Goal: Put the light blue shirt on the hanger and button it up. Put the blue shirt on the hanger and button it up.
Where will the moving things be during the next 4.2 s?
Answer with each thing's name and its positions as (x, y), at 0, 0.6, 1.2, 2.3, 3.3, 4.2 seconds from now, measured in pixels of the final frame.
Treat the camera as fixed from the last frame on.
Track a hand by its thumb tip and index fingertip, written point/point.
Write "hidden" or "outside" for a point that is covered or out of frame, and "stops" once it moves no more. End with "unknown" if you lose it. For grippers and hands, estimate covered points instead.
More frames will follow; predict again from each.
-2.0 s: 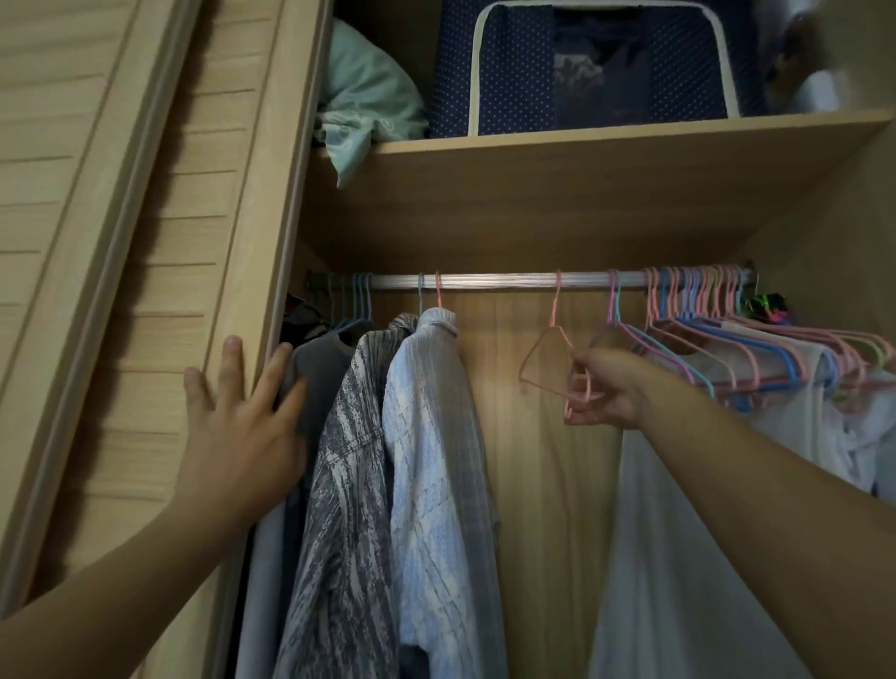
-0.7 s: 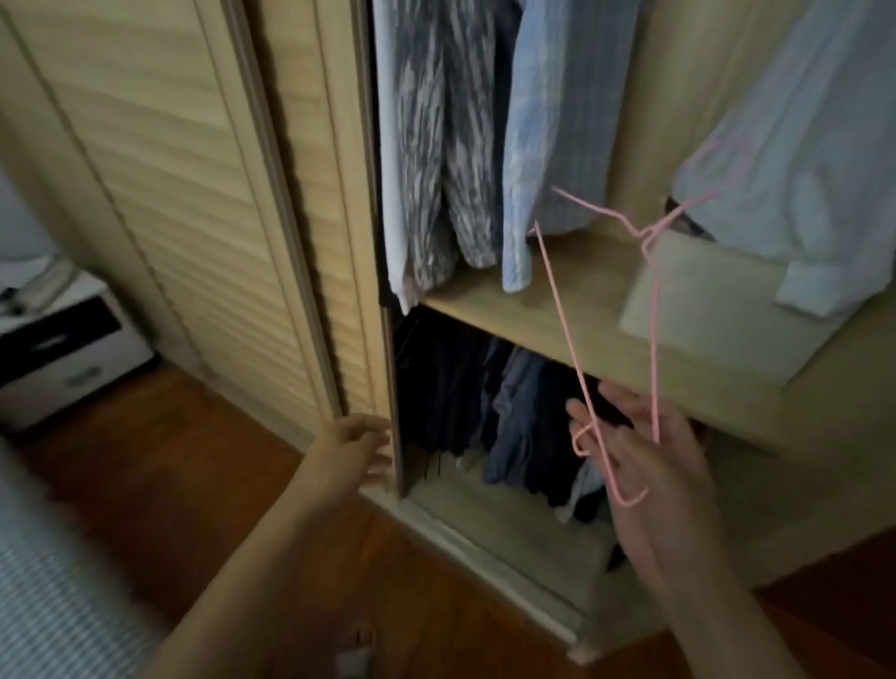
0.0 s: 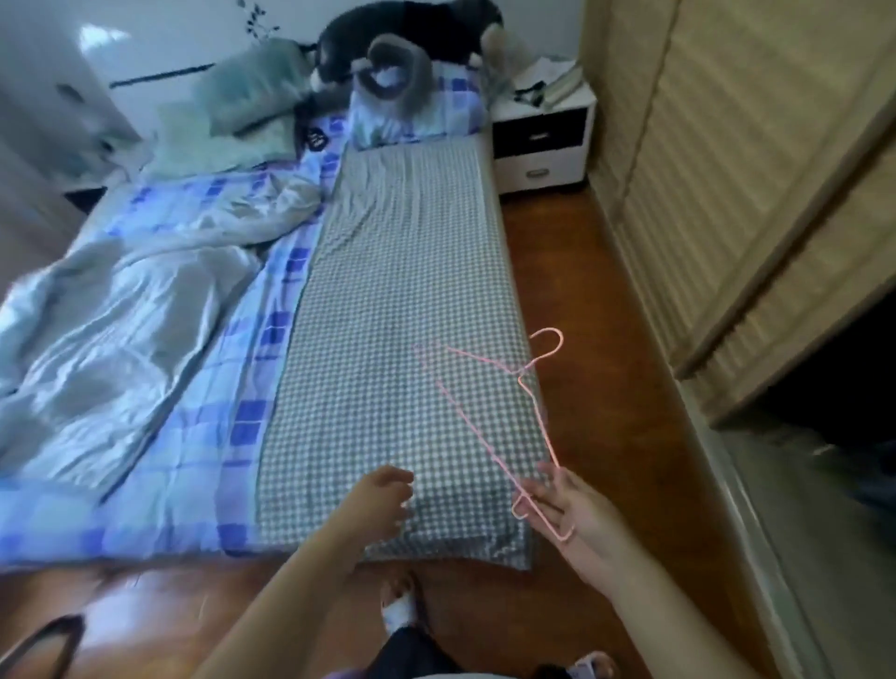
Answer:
pink wire hanger: (504, 413) (408, 320) stops
left hand: (404, 493)/(414, 486) (249, 399)/(253, 398) (95, 471)/(110, 463) outside outside outside
right hand: (556, 473)/(538, 472) (442, 390)/(464, 398) (251, 382)/(243, 387) outside outside outside

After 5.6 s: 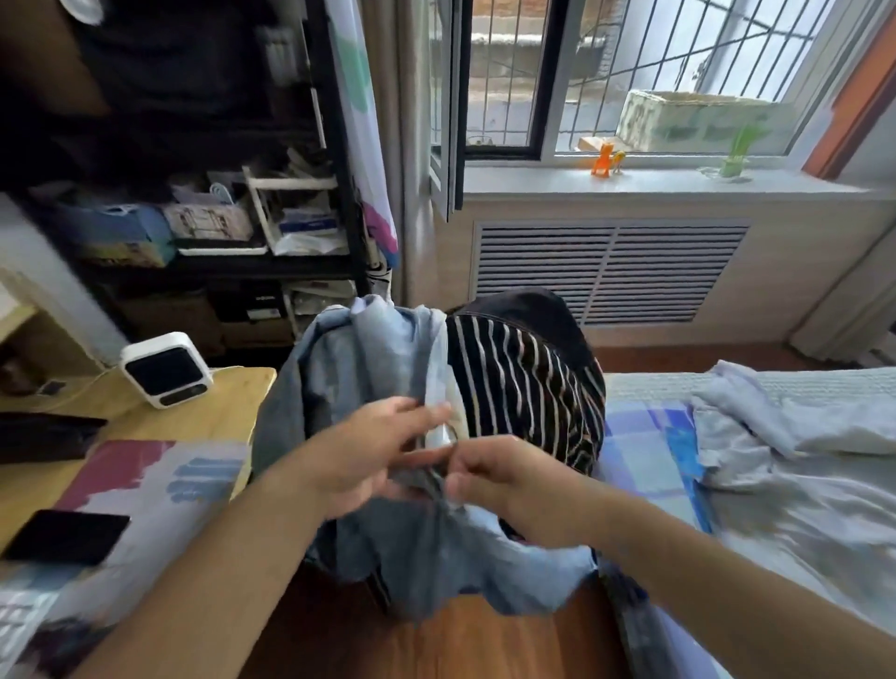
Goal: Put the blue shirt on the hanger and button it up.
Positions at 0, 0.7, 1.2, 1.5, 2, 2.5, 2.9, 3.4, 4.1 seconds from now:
light blue shirt: (385, 469) (187, 534) (399, 380) (792, 495) outside outside hidden hidden outside
left hand: (451, 411)/(455, 432) (147, 348)/(140, 340) (372, 301)/(383, 289) (797, 438)/(810, 433) outside outside outside unknown
right hand: (444, 485)/(466, 503) (322, 328)/(320, 319) outside outside unknown

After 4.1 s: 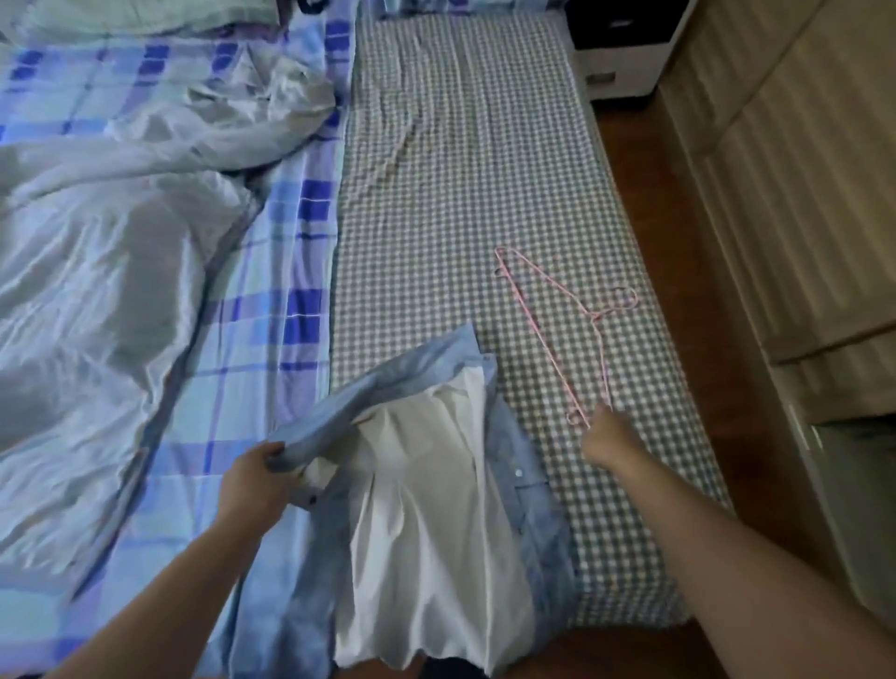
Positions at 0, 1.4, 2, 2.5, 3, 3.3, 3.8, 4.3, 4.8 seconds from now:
pink wire hanger: (568, 329) (358, 491) (247, 652) outside (147, 614) hidden hidden outside outside
light blue shirt: (413, 518) outside outside outside outside outside hidden outside outside
left hand: (292, 482)/(285, 457) (176, 613)/(177, 629) (106, 653)/(82, 665) outside (20, 614)/(42, 568) unknown
right hand: (582, 432)/(596, 410) (464, 532)/(446, 492) (363, 654)/(388, 611) (312, 546)/(351, 548) (499, 373)/(507, 427) unknown

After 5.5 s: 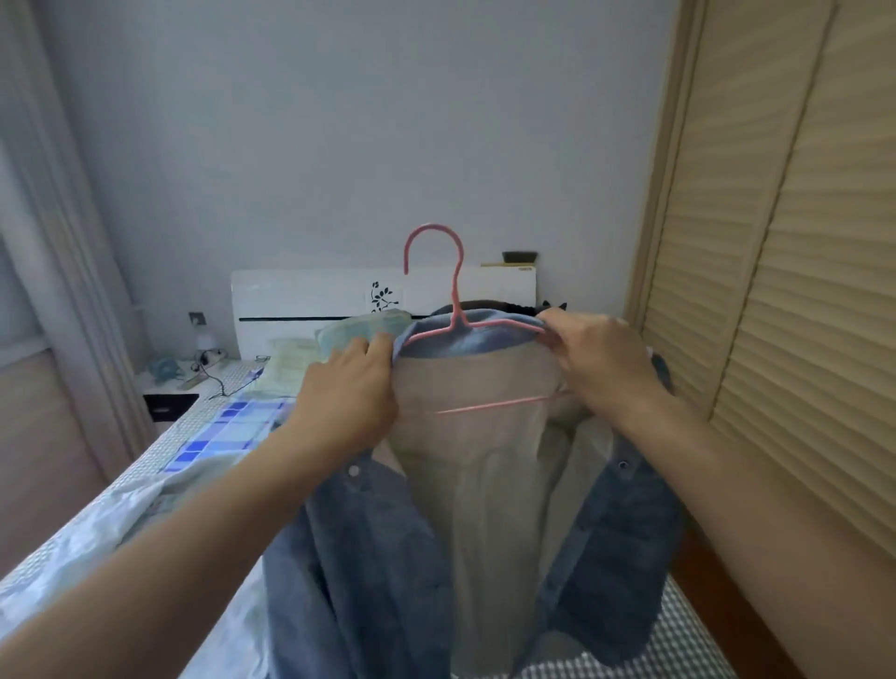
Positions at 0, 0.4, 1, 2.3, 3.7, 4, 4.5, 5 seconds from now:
pink wire hanger: (462, 357) (486, 377) (487, 383) (498, 347) (501, 616) stops
light blue shirt: (469, 518) (496, 529) (482, 522) (504, 515) outside outside outside outside
left hand: (381, 383)/(381, 366) (398, 399)/(412, 401) (390, 372)/(400, 366) (419, 346)/(396, 374) (459, 647)/(465, 619) outside/(488, 640) (493, 676)/(490, 663) (485, 661)/(486, 656)
right hand: (540, 328)/(544, 327) (563, 339)/(554, 335) (529, 346)/(522, 361) (549, 316)/(551, 330) (531, 611)/(538, 604) (539, 651)/(545, 642) (549, 678)/(554, 675) (553, 671)/outside

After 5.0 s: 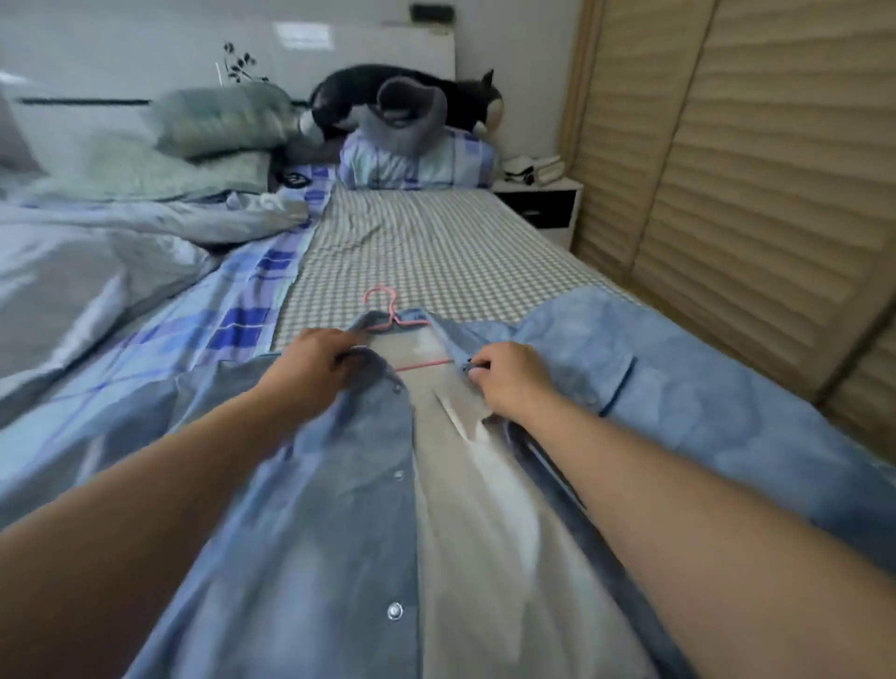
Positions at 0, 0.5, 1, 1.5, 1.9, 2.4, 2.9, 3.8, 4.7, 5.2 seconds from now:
light blue shirt: (441, 490) (415, 460) (400, 455) (398, 454) (398, 454) (402, 455) (418, 486) (418, 514) (416, 513) (416, 522)
left hand: (357, 354)/(363, 357) (403, 365)/(390, 369) (398, 366)/(391, 378) (393, 366)/(386, 377) (399, 358)/(395, 377) (395, 358)/(393, 374) (410, 386)/(389, 357) (417, 417)/(392, 428) (409, 437)/(400, 440) (400, 435)/(395, 434)
right hand: (470, 362)/(475, 375) (405, 367)/(407, 372) (402, 365)/(402, 362) (402, 366)/(397, 365) (411, 378)/(392, 360) (444, 367)/(420, 351) (427, 387)/(412, 381) (465, 393)/(469, 400) (421, 412)/(420, 415) (410, 428)/(410, 433)

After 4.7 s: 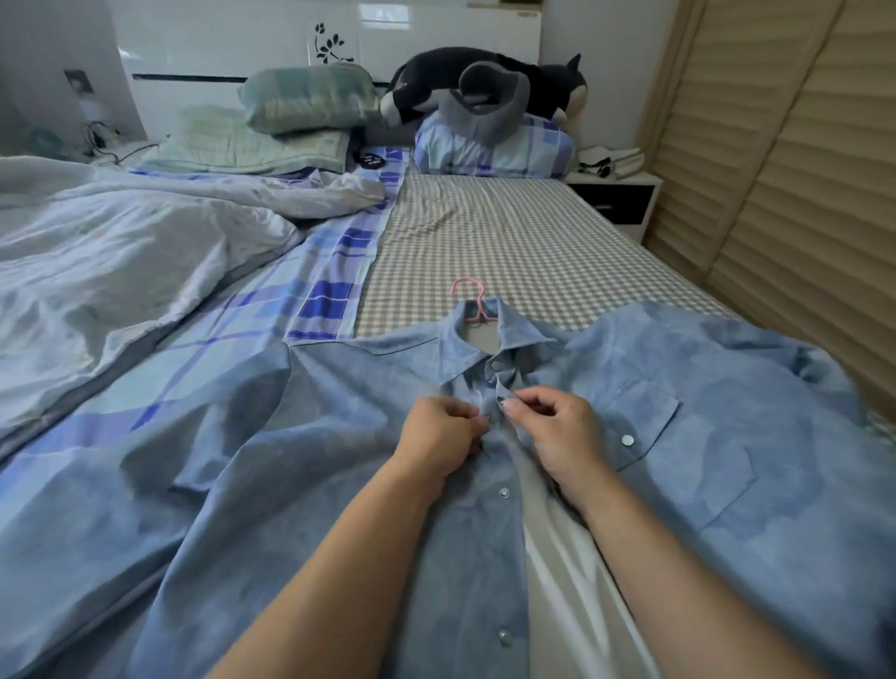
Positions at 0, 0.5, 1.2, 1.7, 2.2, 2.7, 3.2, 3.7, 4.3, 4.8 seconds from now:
pink wire hanger: (480, 316) (480, 316) (480, 316) (480, 316) (469, 278) (473, 295) stops
light blue shirt: (490, 497) (489, 505) (487, 507) (483, 484) (469, 422) (468, 438) (494, 532) (536, 636) (541, 592) (527, 505)
left hand: (489, 424)/(483, 426) (482, 421)/(479, 419) (477, 427)/(474, 422) (474, 415)/(474, 417) (434, 366)/(429, 322) (407, 378)/(393, 349) (516, 622)/(477, 566) outside (474, 513)/(505, 508) (518, 428)/(476, 430)
right hand: (504, 401)/(503, 404) (490, 415)/(491, 420) (490, 427)/(482, 429) (509, 295)/(516, 320) (487, 269)/(486, 268) (478, 342)/(486, 323) (667, 552)/(680, 530) (879, 603)/outside (569, 473)/(555, 458) (547, 445)/(531, 418)

